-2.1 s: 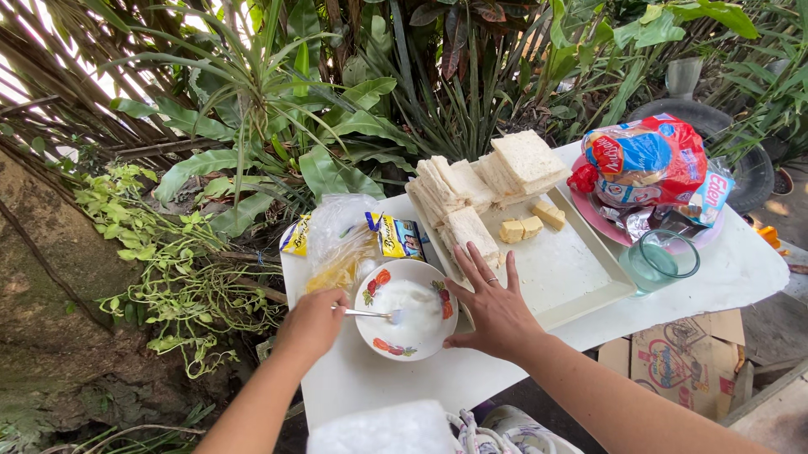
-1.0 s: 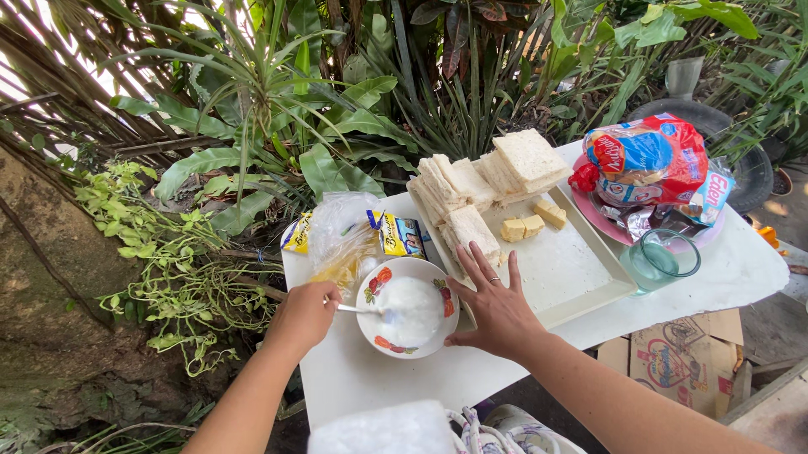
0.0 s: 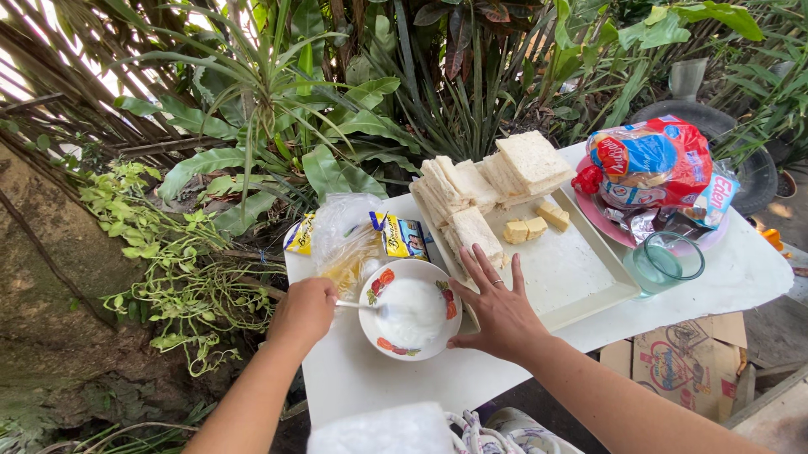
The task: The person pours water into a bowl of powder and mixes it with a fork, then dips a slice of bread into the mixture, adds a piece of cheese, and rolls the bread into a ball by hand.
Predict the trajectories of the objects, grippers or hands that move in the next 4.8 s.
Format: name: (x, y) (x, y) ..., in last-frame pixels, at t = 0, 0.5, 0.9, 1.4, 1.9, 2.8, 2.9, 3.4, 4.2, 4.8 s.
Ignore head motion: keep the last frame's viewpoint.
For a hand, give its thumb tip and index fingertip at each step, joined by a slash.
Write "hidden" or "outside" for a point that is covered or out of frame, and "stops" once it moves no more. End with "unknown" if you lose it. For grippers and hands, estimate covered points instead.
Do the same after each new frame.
metal fork: (352, 305) (368, 306) (362, 315) (353, 300) (369, 302) (358, 309) (357, 294) (364, 312) (357, 306) (358, 316)

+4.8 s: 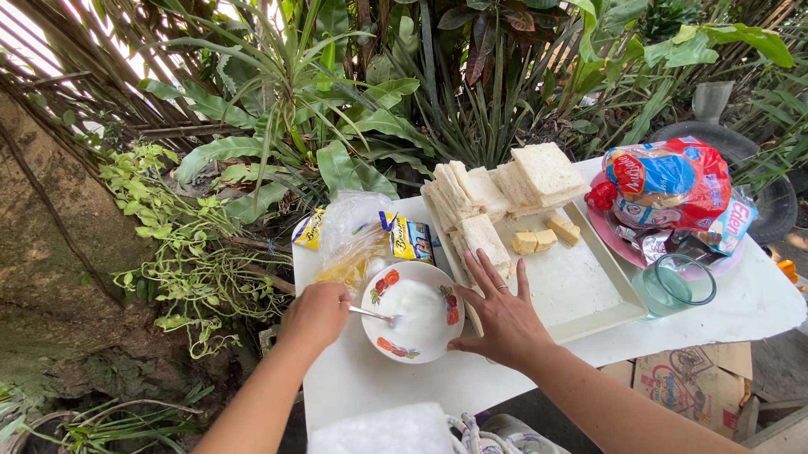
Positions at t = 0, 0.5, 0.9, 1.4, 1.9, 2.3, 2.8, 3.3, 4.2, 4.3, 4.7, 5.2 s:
metal fork: (365, 313) (362, 295) (370, 306) (360, 302) (367, 315) (363, 309) (374, 306) (357, 302) (359, 304) (365, 299) (373, 311) (356, 298)

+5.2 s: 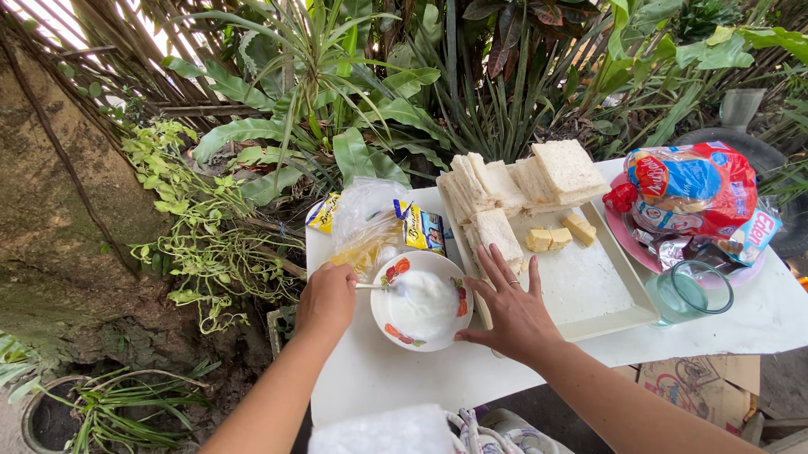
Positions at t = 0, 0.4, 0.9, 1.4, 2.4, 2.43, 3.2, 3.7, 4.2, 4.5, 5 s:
metal fork: (365, 286) (379, 291) (368, 293) (382, 293) (383, 291) (382, 297) (372, 284) (374, 300) (370, 284) (362, 284) (380, 291)
right hand: (457, 343)/(464, 281) (457, 344)/(463, 280) (457, 343)/(464, 279) (458, 344)/(465, 280) (458, 344)/(466, 281) (458, 344)/(466, 276) (457, 348)/(458, 264) stops

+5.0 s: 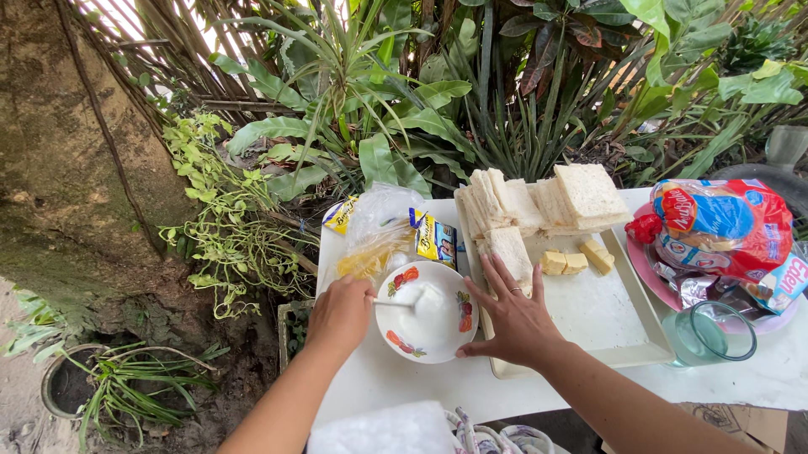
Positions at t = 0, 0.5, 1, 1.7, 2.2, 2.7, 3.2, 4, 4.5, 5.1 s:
metal fork: (388, 301) (376, 306) (386, 298) (384, 301) (373, 313) (374, 295) (385, 310) (378, 313) (376, 298) (380, 309)

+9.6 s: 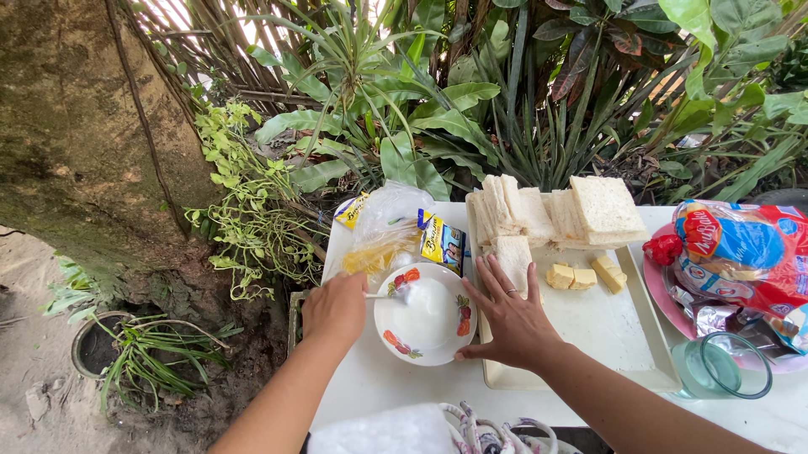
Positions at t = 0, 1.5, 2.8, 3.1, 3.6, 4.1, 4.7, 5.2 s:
metal fork: (375, 295) (382, 311) (365, 306) (362, 301) (369, 299) (447, 267) (551, 327) (592, 340)
left hand: (356, 290)/(359, 293) (364, 301)/(364, 307) (342, 319)/(341, 314) (335, 323)/(333, 316) (342, 324)/(341, 318) (429, 291)/(418, 292) (497, 333)/(485, 333) (545, 231)/(526, 210)
right hand: (457, 365)/(466, 281) (459, 365)/(465, 281) (461, 355)/(466, 281) (462, 358)/(464, 281) (467, 355)/(470, 279) (527, 269)/(532, 233) (579, 224)/(598, 207) (587, 223)/(605, 193)

